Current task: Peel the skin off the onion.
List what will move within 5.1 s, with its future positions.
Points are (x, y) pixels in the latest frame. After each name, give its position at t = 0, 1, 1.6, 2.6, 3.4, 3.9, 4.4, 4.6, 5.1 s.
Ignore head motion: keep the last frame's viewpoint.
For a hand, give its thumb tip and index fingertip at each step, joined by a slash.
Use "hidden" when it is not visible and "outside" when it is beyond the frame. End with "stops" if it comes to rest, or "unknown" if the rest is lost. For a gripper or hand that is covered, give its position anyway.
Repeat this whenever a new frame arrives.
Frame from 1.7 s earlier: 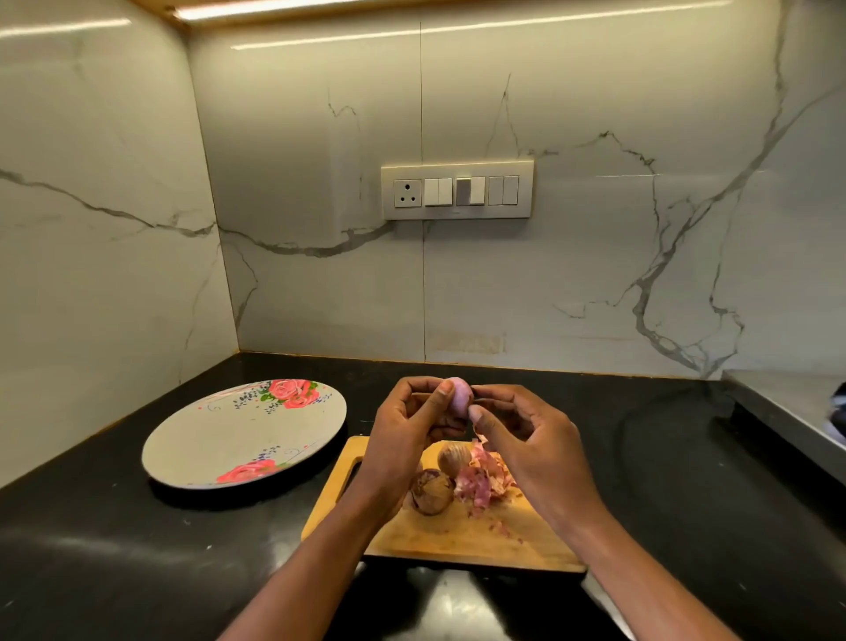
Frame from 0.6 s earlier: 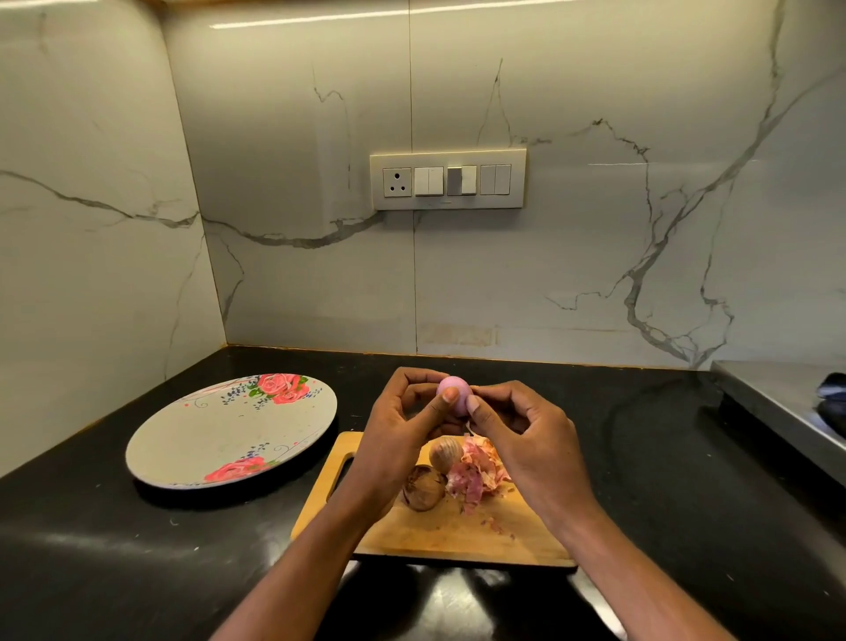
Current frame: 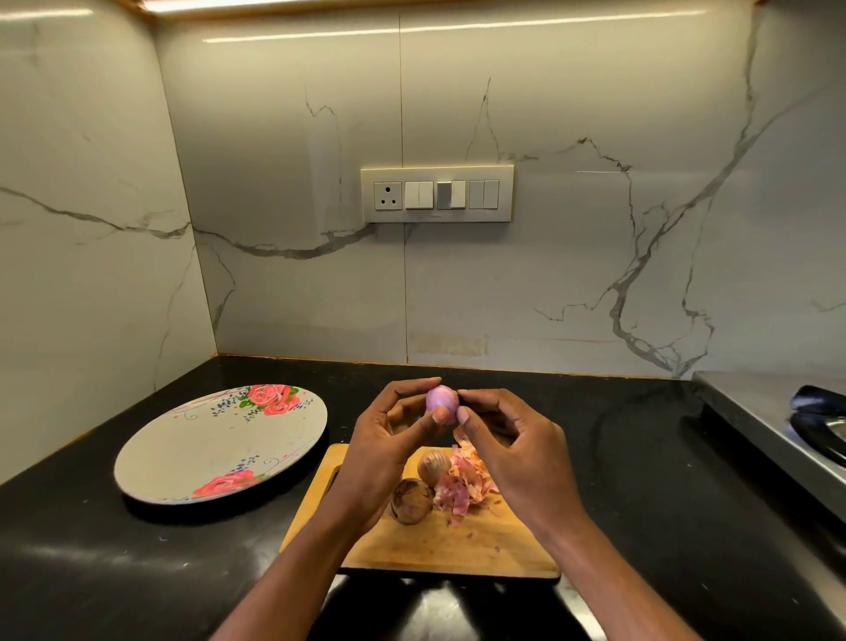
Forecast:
left hand: (448, 415)/(438, 382) (447, 436)/(436, 394) (445, 435)/(435, 391) (445, 436)/(433, 392) (445, 439)/(433, 395) (450, 441)/(438, 394) (438, 423)/(434, 386) (438, 425)/(435, 388) (446, 437)/(442, 388)
right hand: (461, 414)/(459, 395) (457, 419)/(456, 410) (458, 417)/(457, 412) (455, 419)/(455, 412) (456, 425)/(472, 400) (476, 418)/(485, 402) (465, 417)/(462, 402) (472, 409)/(467, 396) (460, 418)/(460, 402)

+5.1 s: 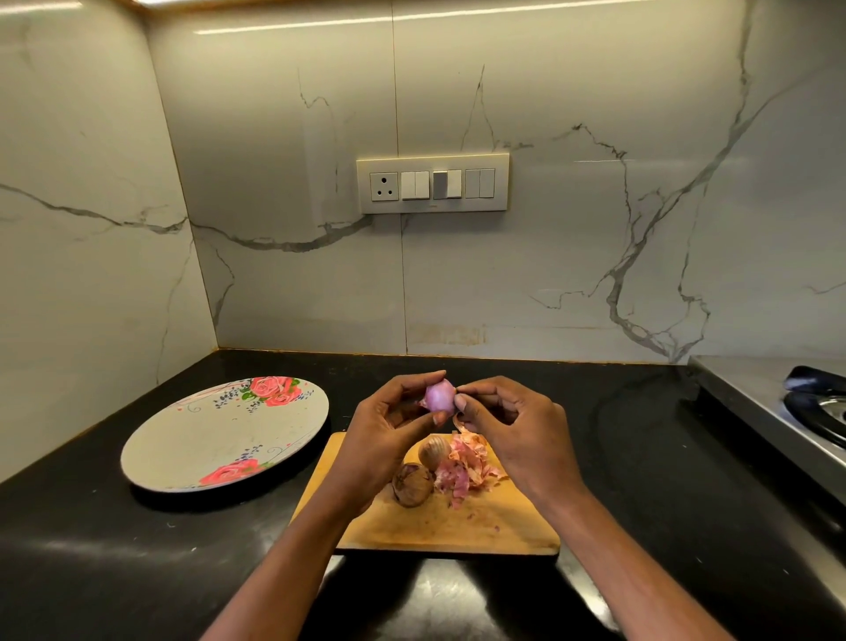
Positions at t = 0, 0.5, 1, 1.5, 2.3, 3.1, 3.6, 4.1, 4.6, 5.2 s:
left hand: (446, 421)/(440, 374) (444, 423)/(441, 377) (443, 422)/(438, 377) (445, 419)/(441, 375) (422, 390)/(436, 375) (437, 401)/(428, 380) (433, 402)/(429, 386) stops
right hand: (459, 403)/(459, 388) (461, 404)/(458, 394) (460, 401)/(458, 392) (469, 405)/(471, 403) (455, 402)/(452, 384) (453, 402)/(453, 384) (458, 404)/(458, 398) stops

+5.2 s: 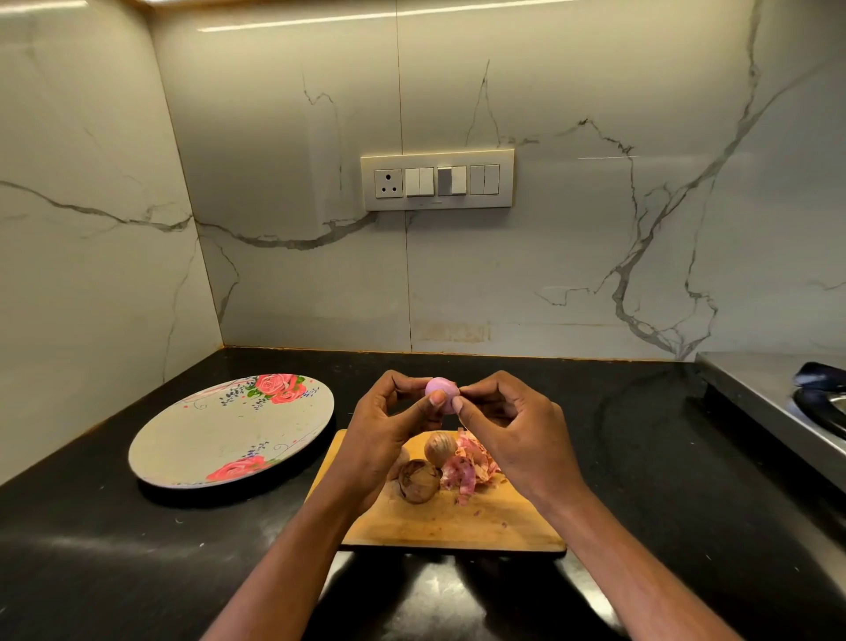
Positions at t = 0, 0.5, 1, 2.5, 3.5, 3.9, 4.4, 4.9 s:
left hand: (440, 398)/(433, 386) (439, 398)/(436, 384) (444, 400)/(447, 383) (422, 388)/(440, 372) (435, 394)/(442, 377) (434, 392)/(442, 377) (433, 392)/(437, 375) (440, 398)/(429, 379)
right hand: (455, 402)/(459, 392) (461, 396)/(459, 385) (485, 389)/(484, 385) (477, 385)/(472, 371) (448, 408)/(461, 391) (457, 402)/(463, 388) (461, 398)/(464, 375) (454, 410)/(471, 380)

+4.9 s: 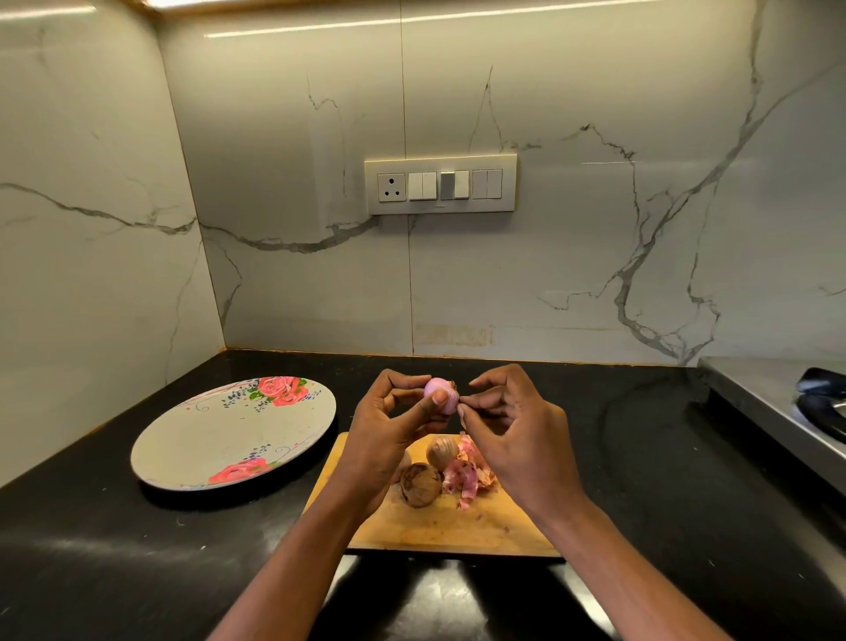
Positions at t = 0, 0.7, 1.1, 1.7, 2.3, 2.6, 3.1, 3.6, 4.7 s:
right hand: (456, 414)/(473, 383) (480, 399)/(498, 380) (440, 421)/(459, 377) (459, 409)/(468, 381) (447, 414)/(465, 376) (458, 412)/(476, 378) (461, 401)/(473, 376) (457, 408)/(479, 382) (473, 397)/(471, 373)

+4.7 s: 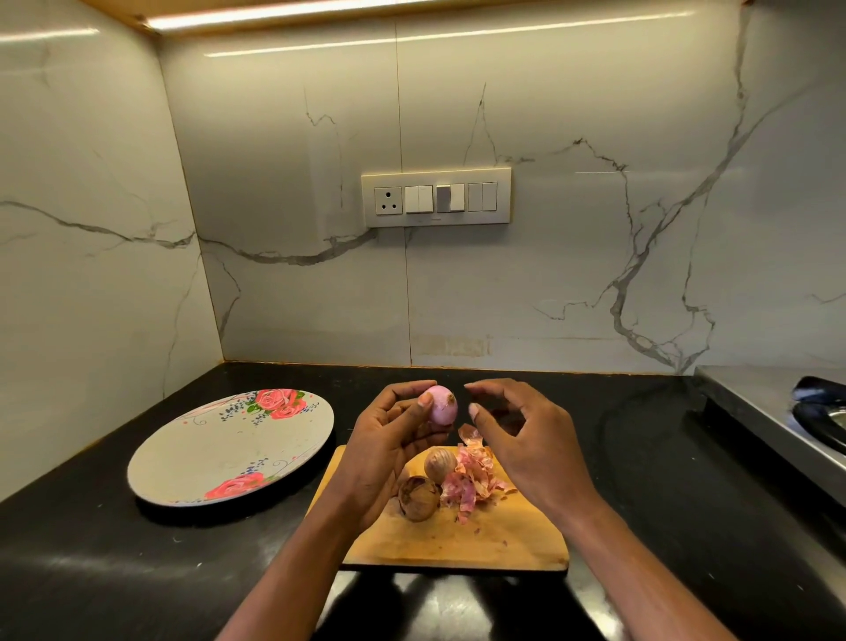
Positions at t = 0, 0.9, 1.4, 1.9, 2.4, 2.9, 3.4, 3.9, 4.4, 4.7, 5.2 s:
small purple onion: (440, 404) (450, 419) (438, 404) (448, 408) (450, 406) (441, 406) (446, 410) (449, 410) (435, 410) stops
left hand: (427, 404)/(435, 386) (448, 415)/(448, 398) (423, 399)/(436, 386) (421, 398)/(444, 394) (442, 413)/(448, 393) (425, 408)/(438, 392) (422, 402)/(444, 401) (425, 405)/(445, 398) (414, 405)/(433, 400) stops
right hand: (470, 409)/(467, 386) (465, 415)/(474, 402) (469, 407)/(470, 391) (462, 410)/(458, 392) (466, 409)/(464, 402) (453, 423)/(454, 389) (458, 411)/(458, 397) (461, 411)/(458, 396) (464, 421)/(449, 395) (451, 428)/(447, 391) (447, 420)/(446, 399)

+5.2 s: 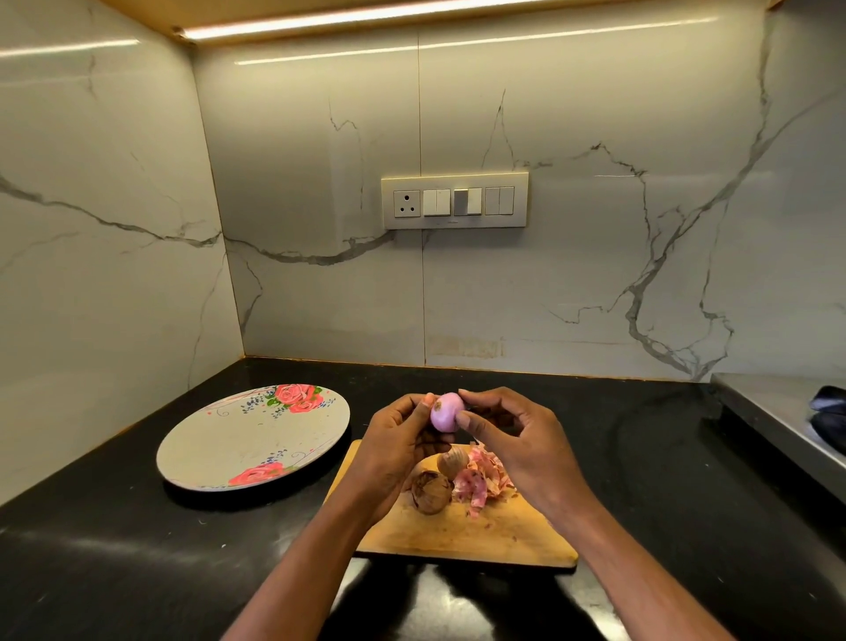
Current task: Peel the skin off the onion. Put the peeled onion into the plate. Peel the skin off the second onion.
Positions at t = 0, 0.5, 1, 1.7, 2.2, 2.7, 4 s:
small purple onion: (448, 411) (452, 414) (323, 397) (277, 423) stops
small brown-skinned onion: (452, 463) (452, 463) (452, 463) (452, 463) (452, 463) (452, 456) (442, 397)
left hand: (429, 402)/(449, 402) (434, 401)/(441, 397) (255, 390)/(255, 387) (254, 406)/(254, 397) (331, 395)/(334, 390) (441, 405)/(445, 398) (436, 387)/(437, 380)
right hand: (461, 417)/(460, 397) (437, 443)/(450, 392) (306, 418)/(319, 379) (273, 431)/(282, 393) (425, 423)/(424, 413) (447, 461)/(438, 435) (454, 406)/(456, 396)

